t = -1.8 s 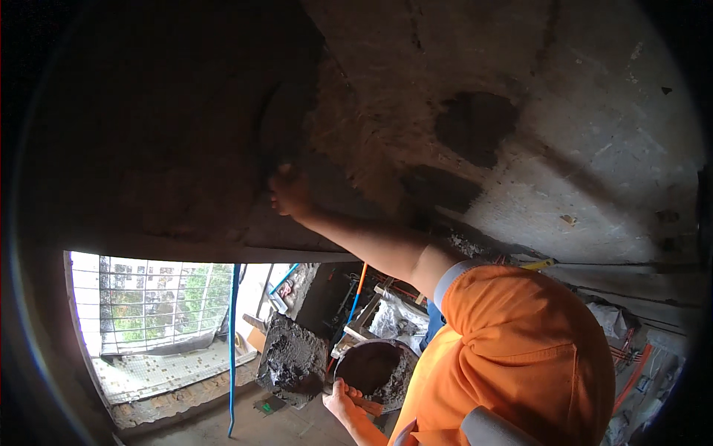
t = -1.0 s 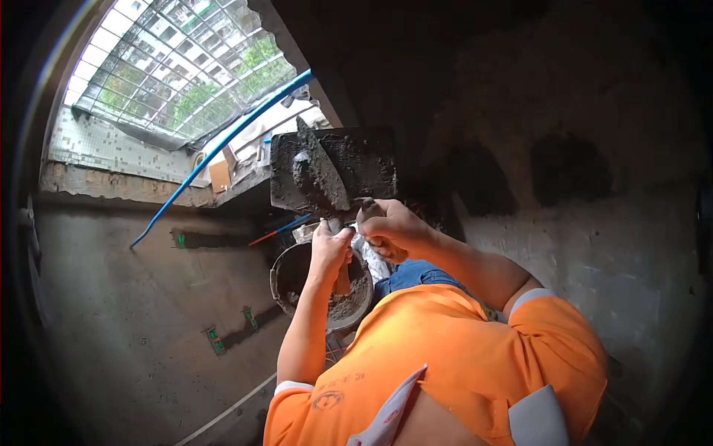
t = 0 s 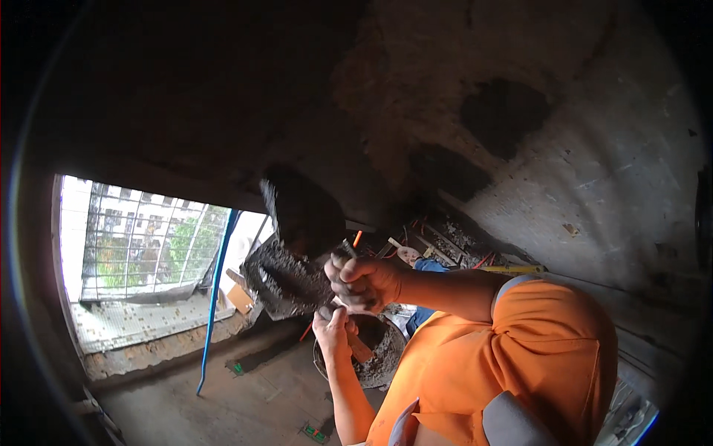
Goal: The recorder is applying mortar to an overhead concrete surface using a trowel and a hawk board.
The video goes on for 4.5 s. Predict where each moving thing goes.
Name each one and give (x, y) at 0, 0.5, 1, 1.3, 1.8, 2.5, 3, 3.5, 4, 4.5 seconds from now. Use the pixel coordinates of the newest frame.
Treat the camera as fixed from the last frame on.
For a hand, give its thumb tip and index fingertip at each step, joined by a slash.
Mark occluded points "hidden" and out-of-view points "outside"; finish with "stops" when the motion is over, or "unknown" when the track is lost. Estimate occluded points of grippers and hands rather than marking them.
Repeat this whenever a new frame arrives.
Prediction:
pointed steel trowel with wooden handle: (306, 221) (310, 101) (324, 89) (280, 93) (318, 123) (184, 162) (303, 304) (268, 322) (256, 300) (276, 282)
rectangular hawk board: (287, 279) (272, 316) (273, 320) (276, 313) (281, 317) (282, 312) (294, 291) (266, 300) (293, 312) (269, 310)
left hand: (341, 308)/(336, 312) (317, 349)/(316, 354) (319, 352)/(315, 357) (321, 347)/(318, 352) (324, 349)/(322, 355) (329, 338)/(325, 341) (340, 320)/(334, 324) (326, 319)/(324, 321) (336, 341)/(330, 337) (323, 326)/(320, 330)
right hand: (340, 275)/(344, 277) (287, 135)/(290, 143) (306, 135)/(312, 146) (270, 145)/(275, 156) (297, 158)/(300, 164) (176, 199)/(186, 217) (319, 307)/(325, 299) (305, 306)/(289, 300) (288, 285)/(279, 277) (307, 277)/(322, 288)

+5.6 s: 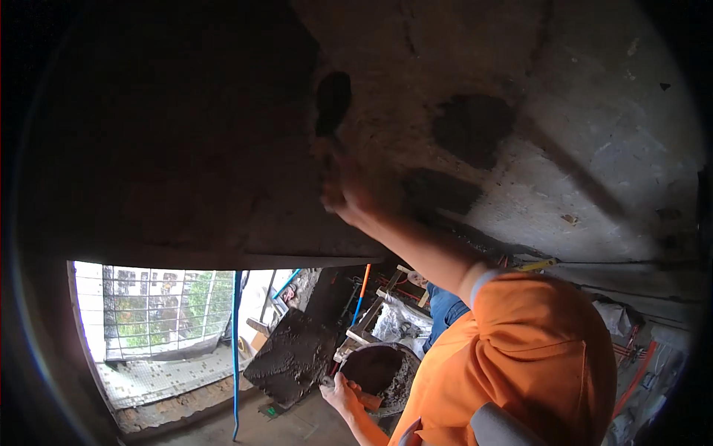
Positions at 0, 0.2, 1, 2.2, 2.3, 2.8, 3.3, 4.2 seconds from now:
pointed steel trowel with wooden handle: (331, 111) (312, 89) (319, 86) (306, 92) (298, 83) (190, 190) (338, 322) (396, 356)
rectangular hawk board: (291, 358) (284, 370) (288, 373) (292, 381) (292, 377) (294, 343) (312, 412) (399, 433)
left hand: (340, 373)/(335, 378) (331, 382)/(327, 387) (332, 386)/(328, 391) (332, 389)/(331, 395) (332, 387)/(330, 392) (339, 368)/(338, 371) (356, 414)/(360, 417) (422, 412)/(427, 413)
right hand: (333, 147)/(320, 157) (293, 105)/(281, 112) (302, 106)/(301, 109) (287, 129)/(290, 131) (278, 121)/(280, 123) (231, 229)/(248, 231) (367, 304)/(362, 297) (400, 341)/(395, 337)

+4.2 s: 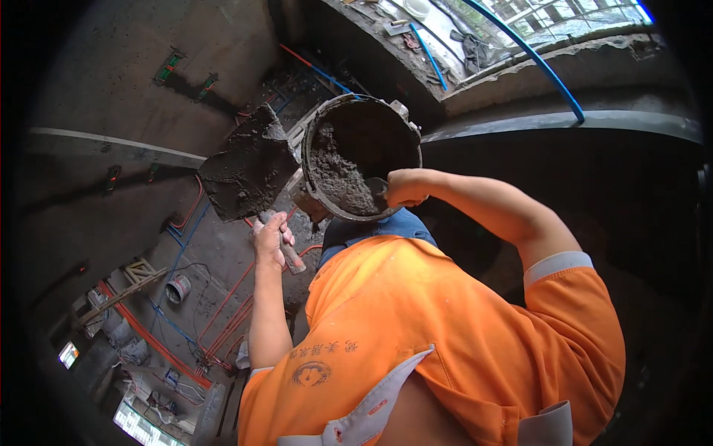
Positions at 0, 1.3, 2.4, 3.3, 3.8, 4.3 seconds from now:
pointed steel trowel with wooden handle: (377, 192) (338, 202) (403, 114) (525, 194) (582, 237) (606, 190)
rectangular hawk board: (247, 167) (250, 155) (353, 127) (480, 150) (501, 219) (499, 184)
left hand: (284, 209)/(280, 214) (289, 203)/(281, 197) (360, 191)/(350, 188) (424, 197)/(425, 188) (448, 248)/(446, 236) (456, 223)/(453, 207)
right hand: (397, 206)/(407, 204) (364, 223)/(369, 227) (425, 181)/(433, 162) (527, 247)/(539, 241) (574, 274)/(586, 273) (602, 228)/(609, 218)

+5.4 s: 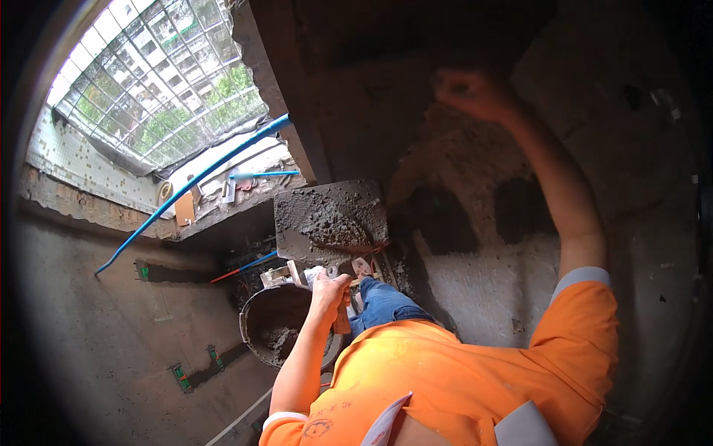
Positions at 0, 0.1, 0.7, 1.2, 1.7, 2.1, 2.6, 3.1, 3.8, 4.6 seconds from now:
pointed steel trowel with wooden handle: (396, 74) (378, 105) (392, 177) (390, 211) (422, 172) (381, 100) (421, 122) (408, 46) (388, 205) (343, 232)
rectangular hawk board: (331, 221) (331, 221) (328, 215) (376, 218) (407, 229) (355, 216) (333, 213) (339, 213) (310, 218) (291, 213)
left hand: (350, 279)/(337, 275) (351, 277)/(338, 274) (357, 271)/(347, 272) (380, 272)/(373, 262) (388, 276)/(384, 269) (370, 266)/(359, 265) (353, 268)/(339, 264) (354, 270)/(341, 263) (334, 277)/(326, 278) (326, 273)/(320, 274)
right hand: (434, 101)/(431, 83) (423, 125)/(419, 108) (439, 196)/(436, 176) (426, 239)/(432, 224) (458, 186)/(463, 178) (420, 111)/(419, 98) (452, 129)/(449, 112) (454, 70)/(453, 55) (424, 203)/(426, 220) (390, 237)/(393, 225)

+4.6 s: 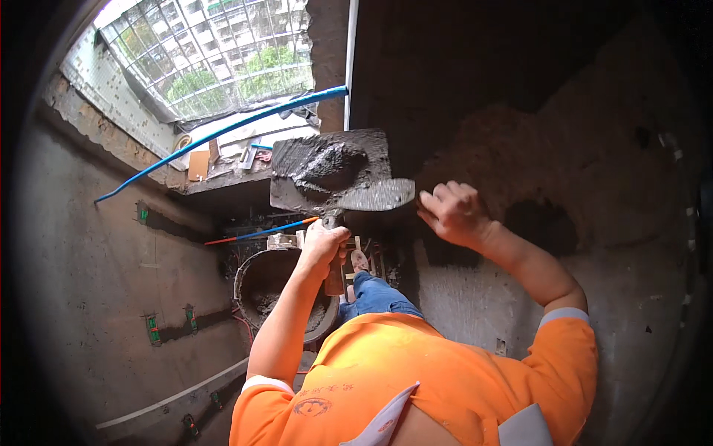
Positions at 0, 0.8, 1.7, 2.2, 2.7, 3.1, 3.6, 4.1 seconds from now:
pointed steel trowel with wooden handle: (381, 196) (443, 85) (450, 54) (487, 1) (487, 14) (407, 128) (382, 166) (424, 155)
rectangular hawk board: (331, 172) (411, 179) (369, 177) (370, 175) (377, 177) (376, 175) (366, 175) (392, 205)
left hand: (350, 236)/(343, 237) (383, 241)/(387, 225) (374, 238)/(361, 233) (375, 237)/(364, 232) (376, 235)/(369, 232) (378, 232)/(368, 228) (379, 227)/(368, 226) (375, 262)/(369, 254)
right hand: (424, 210)/(429, 199) (488, 119)/(495, 108) (492, 78)/(496, 64) (518, 49)/(519, 37) (530, 52)/(533, 38) (449, 159)/(456, 147) (411, 198)/(418, 189) (455, 173)/(458, 165)

